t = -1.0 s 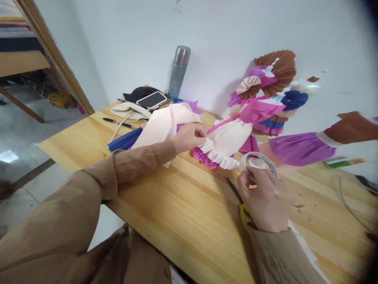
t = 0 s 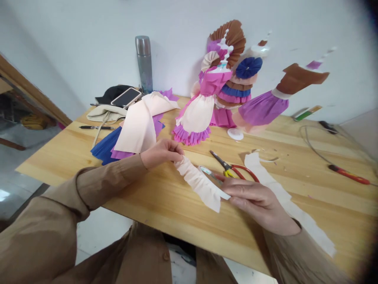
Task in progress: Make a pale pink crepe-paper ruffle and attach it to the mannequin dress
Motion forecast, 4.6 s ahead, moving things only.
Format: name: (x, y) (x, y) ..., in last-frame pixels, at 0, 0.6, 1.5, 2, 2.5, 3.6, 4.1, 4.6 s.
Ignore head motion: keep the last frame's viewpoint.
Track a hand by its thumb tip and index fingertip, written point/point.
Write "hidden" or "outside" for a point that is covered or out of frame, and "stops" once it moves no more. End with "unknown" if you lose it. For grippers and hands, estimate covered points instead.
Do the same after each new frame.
pale pink crepe-paper ruffle: (200, 184) (203, 209) (204, 179) (208, 182) hidden (225, 164) (232, 158) (241, 151)
thin white tape roll: (215, 183) (213, 192) hidden hidden hidden hidden hidden hidden
mannequin in pale pink and magenta dress: (200, 111) (200, 111) (200, 111) (200, 111) (200, 111) (198, 112) (201, 152) (201, 165)
left hand: (185, 160)/(182, 159) (199, 181)/(195, 177) (196, 162)/(196, 166) (196, 161)/(197, 165) (168, 124)/(173, 121) (213, 92)/(223, 74) (206, 122)/(194, 126) (197, 136)/(185, 136)
right hand: (229, 198)/(217, 197) (232, 223)/(217, 226) (203, 165)/(199, 168) (200, 164)/(204, 173) unknown

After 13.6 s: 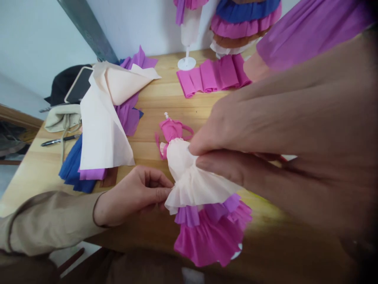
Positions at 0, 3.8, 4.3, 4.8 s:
pale pink crepe-paper ruffle: (198, 190) (211, 184) (223, 184) (203, 177)
left hand: (181, 198)/(174, 202) (166, 198)/(175, 196) (198, 250)/(210, 199) (201, 239)/(191, 168)
right hand: (259, 91)/(245, 142) (241, 159)/(241, 160) (234, 155)/(237, 167) (232, 157)/(230, 161)

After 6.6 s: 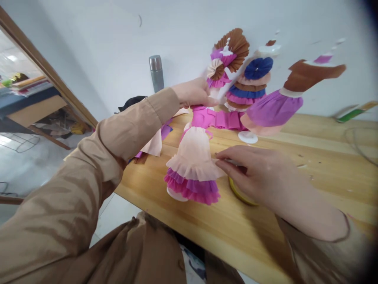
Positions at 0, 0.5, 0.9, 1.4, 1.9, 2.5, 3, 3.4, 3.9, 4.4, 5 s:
thin white tape roll: hidden hidden hidden hidden hidden (225, 167) (225, 170) (225, 172) (226, 167) (223, 166) (226, 178)
mannequin in pale pink and magenta dress: (196, 146) (193, 138) (193, 142) (186, 148) (190, 149) (200, 146) (202, 147) (204, 147) (202, 149) (196, 148) (195, 148)
left hand: (215, 106)/(202, 107) (231, 84)/(223, 78) (242, 81)/(228, 80) (236, 86)/(208, 104) (196, 85)/(212, 81) (169, 168)/(177, 173) (173, 165)/(182, 166) (178, 168)/(187, 165) (183, 170)/(186, 163) (182, 166)/(188, 160) (178, 163)/(184, 161)
right hand: (220, 161)/(216, 165) (219, 166)/(216, 170) (218, 163)/(218, 165) (212, 164)/(215, 166) unknown

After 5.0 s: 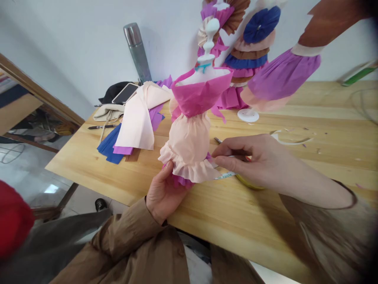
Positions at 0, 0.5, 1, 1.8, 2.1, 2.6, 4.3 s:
thin white tape roll: (232, 170) (229, 165) (235, 156) (224, 148) (221, 148) (221, 150) (224, 151)
left hand: (174, 158)/(180, 154) (174, 156)/(180, 153) (173, 160)/(178, 155) (165, 157)/(179, 151) (159, 155)/(174, 154) (165, 156)/(180, 160) (179, 178)/(177, 184)
right hand: (211, 158)/(212, 164) (221, 160)/(212, 163) (231, 157)/(216, 150) (221, 150)/(214, 143) (220, 149)/(215, 143) (217, 149)/(214, 144) (222, 150)/(215, 148)

